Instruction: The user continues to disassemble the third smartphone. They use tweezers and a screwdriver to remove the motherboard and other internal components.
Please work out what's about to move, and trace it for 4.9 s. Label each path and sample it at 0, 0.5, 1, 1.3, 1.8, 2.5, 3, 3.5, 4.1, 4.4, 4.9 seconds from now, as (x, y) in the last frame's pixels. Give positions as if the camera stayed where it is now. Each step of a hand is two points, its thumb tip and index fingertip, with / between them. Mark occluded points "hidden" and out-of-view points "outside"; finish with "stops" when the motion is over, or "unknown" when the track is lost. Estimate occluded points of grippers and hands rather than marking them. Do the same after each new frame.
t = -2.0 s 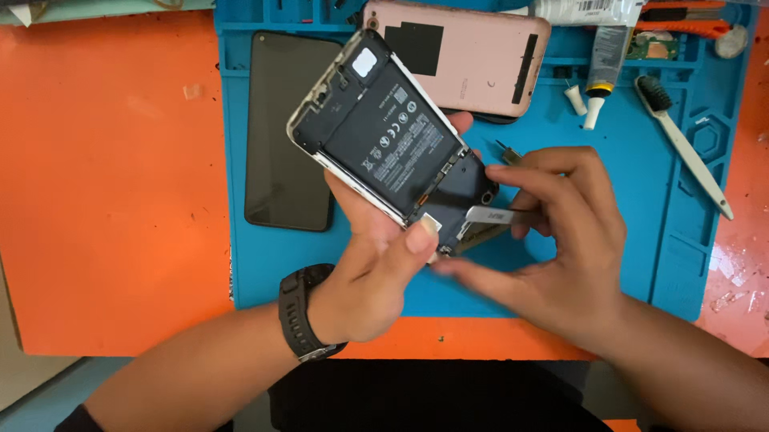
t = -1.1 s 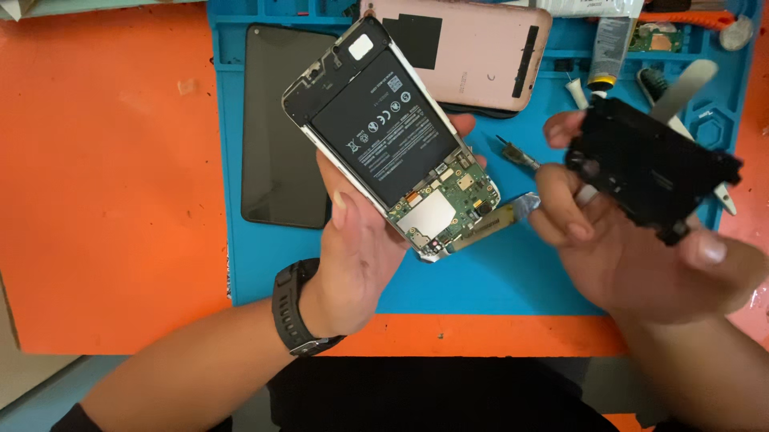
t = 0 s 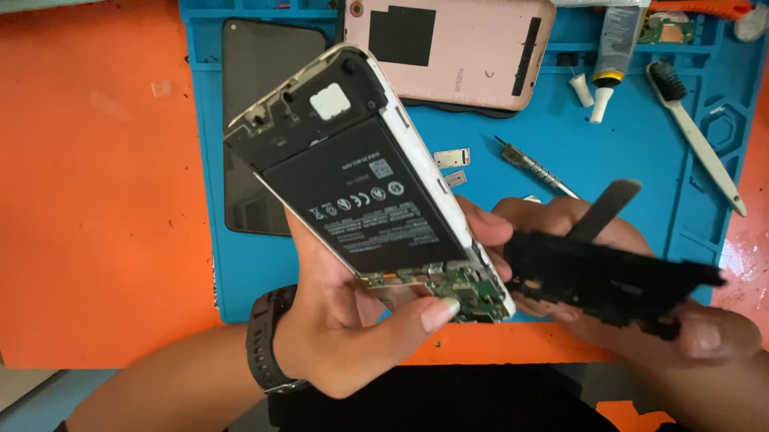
opened white-framed smartphone: (373, 192) (377, 195) (359, 162) (386, 215) (387, 211) (339, 160) (322, 133) (330, 112) (480, 209) (507, 221) (489, 246)
black plastic motherboard cover: (610, 283) (613, 285) (581, 164) (495, 178) (480, 192) (460, 209) (462, 196) (398, 204) stops
metal tweezers: (598, 218) (601, 225) (708, 151) (588, 246) (526, 268) (567, 220) (555, 196) (537, 243) (735, 178) (748, 203) (642, 265)
left hand: (441, 303)/(348, 142) (445, 309)/(354, 144) (430, 280)/(344, 132) (401, 288)/(391, 132) (388, 283)/(395, 141) (365, 209)/(356, 126) (319, 166)/(308, 86) (345, 187)/(298, 77) (456, 304)/(438, 229) (490, 318)/(498, 181) (493, 297)/(515, 213)
right hand: (666, 323)/(541, 289) (639, 330)/(560, 319) (644, 172)/(620, 171) (536, 200)/(555, 199) (488, 239)/(504, 223) (517, 196)/(520, 177) (511, 191)/(515, 183) (482, 245)/(488, 174) (637, 164)/(628, 140) (645, 175)/(624, 156) (553, 241)/(576, 172)

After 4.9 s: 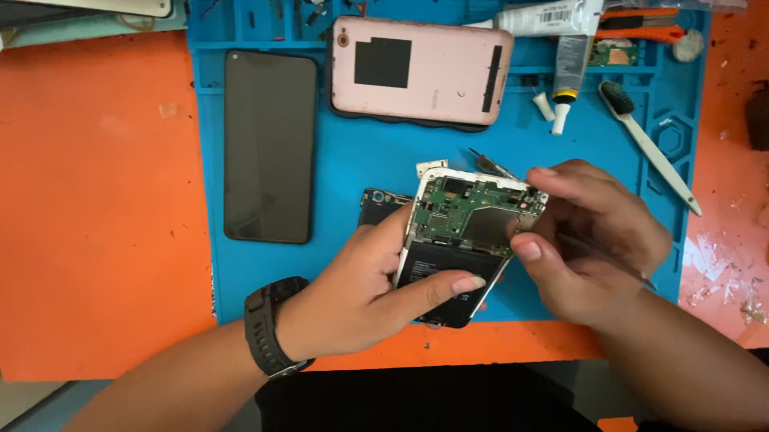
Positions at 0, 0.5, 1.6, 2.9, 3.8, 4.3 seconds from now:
opened white-framed smartphone: (466, 242) (467, 240) (424, 188) (442, 184) (450, 199) (450, 204)
metal tweezers: (601, 256) (599, 254) (590, 179) hidden (493, 260) (493, 260)
left hand: (468, 283)/(487, 212) (471, 284)/(482, 208) (437, 223)/(421, 130) (456, 220)/(447, 149) (458, 233)/(456, 152) (455, 239)/(449, 164)
right hand: (524, 237)/(540, 177) (520, 232)/(536, 173) (564, 176)/(558, 158) (463, 207)/(455, 176) (465, 211)/(457, 189) (470, 237)/(460, 219)

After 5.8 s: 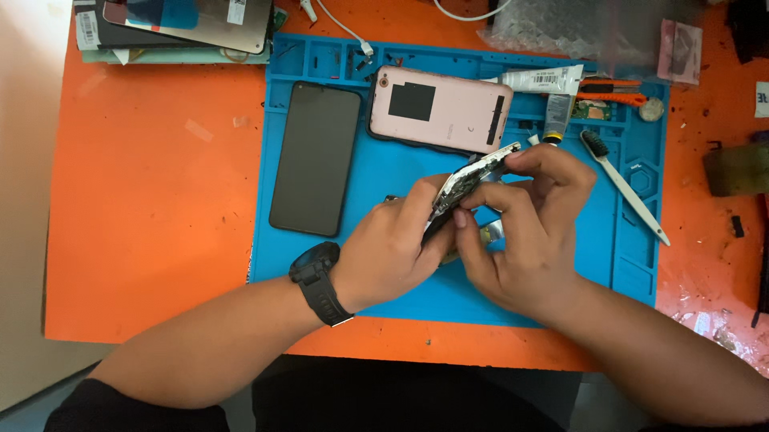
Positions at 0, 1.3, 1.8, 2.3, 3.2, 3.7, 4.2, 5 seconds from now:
right hand: (465, 208)/(473, 204) (464, 208)/(476, 198) (448, 214)/(473, 195) (449, 213)/(471, 192) (451, 212)/(473, 195) (448, 213)/(472, 194) (447, 214)/(474, 193) (451, 219)/(473, 194)

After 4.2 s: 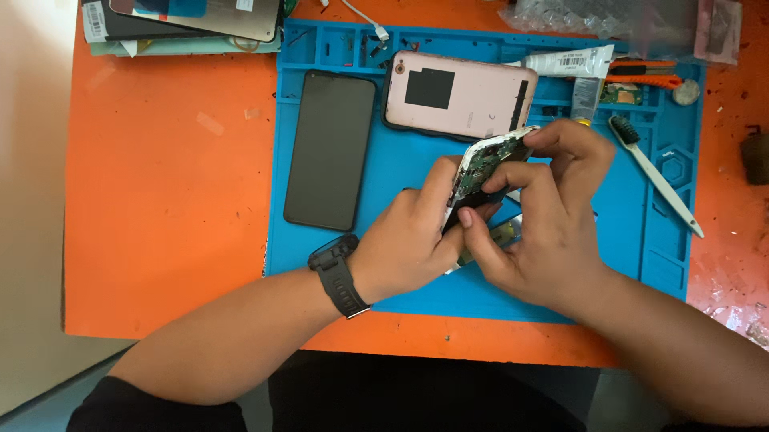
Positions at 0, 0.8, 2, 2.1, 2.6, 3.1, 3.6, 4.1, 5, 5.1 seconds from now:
opened white-framed smartphone: (481, 184) (481, 185) (479, 189) (479, 190) (481, 194) (487, 194) (512, 238) (513, 241) (515, 229) (512, 223)
left hand: (473, 223)/(475, 181) (479, 223)/(476, 180) (490, 219)/(476, 192) (487, 222)/(479, 183) (489, 223)/(479, 194) (491, 228)/(481, 195) (490, 277)/(475, 228) (489, 282)/(479, 230) (504, 276)/(486, 225) (504, 263)/(492, 209)
right hand: (471, 207)/(500, 185) (475, 212)/(499, 186) (485, 196)/(491, 195) (483, 199)/(496, 177) (490, 193)/(495, 188) (494, 199)/(492, 202) (491, 255)/(501, 256) (488, 259)/(497, 258) (496, 242)/(526, 229) (494, 236)/(516, 194)

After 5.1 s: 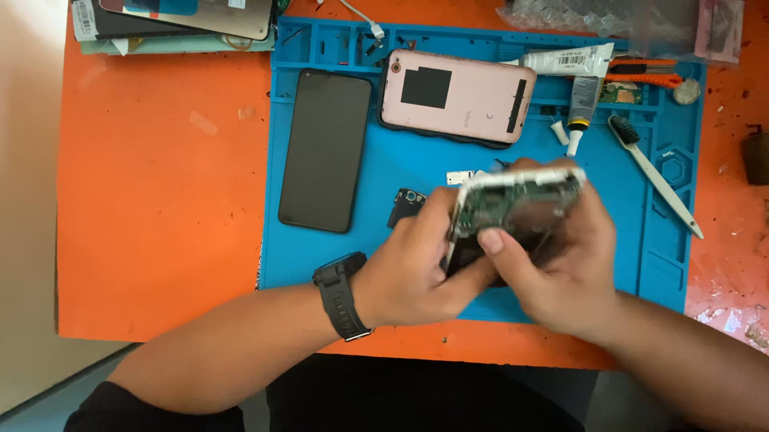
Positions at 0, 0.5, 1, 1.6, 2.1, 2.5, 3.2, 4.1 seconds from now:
opened white-framed smartphone: (509, 224) (488, 199) (489, 204) (481, 202) (473, 201) (489, 203) (491, 209) (495, 218)
left hand: (500, 265)/(489, 210) (490, 239)/(480, 197) (491, 243)/(482, 195) (490, 235)/(484, 204) (490, 239)/(474, 213) (492, 242)/(470, 210) (489, 247)/(477, 192) (494, 257)/(484, 205)
right hand: (490, 238)/(513, 195) (490, 213)/(482, 210) (486, 217)/(494, 209) (494, 209)/(496, 207) (488, 222)/(492, 222) (484, 230)/(484, 228) (479, 286)/(479, 250) (483, 287)/(481, 253)

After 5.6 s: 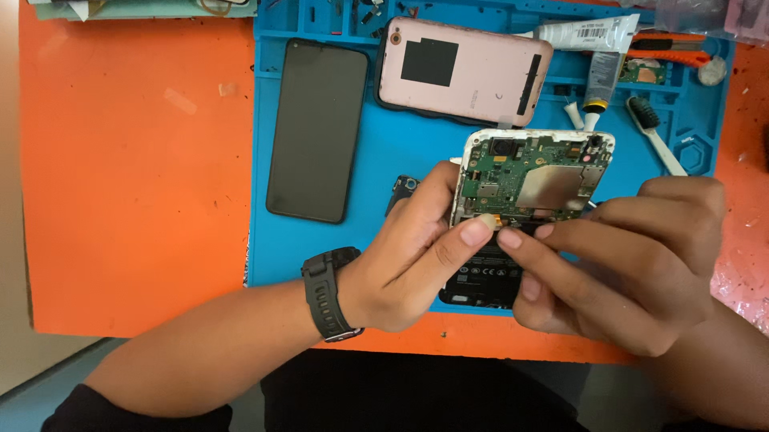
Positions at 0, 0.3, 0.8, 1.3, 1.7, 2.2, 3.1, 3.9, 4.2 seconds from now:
opened white-framed smartphone: (519, 216) (516, 212) (516, 212) (515, 214) (512, 215) (495, 210) (483, 213) (507, 207) (512, 207)
left hand: (476, 228)/(493, 212) (476, 223)/(503, 195) (477, 219)/(494, 211) (476, 221)/(501, 200) (473, 221)/(496, 203) (465, 188)/(495, 196) (458, 178)/(477, 215) (444, 221)/(500, 162) (446, 243)/(501, 167)
right hand: (526, 281)/(505, 253) (523, 281)/(505, 243) (515, 283)/(496, 243) (524, 280)/(503, 235) (523, 280)/(500, 237) (498, 201)/(514, 180) (477, 213)/(489, 206) (506, 230)/(621, 92) (497, 235)/(517, 137)

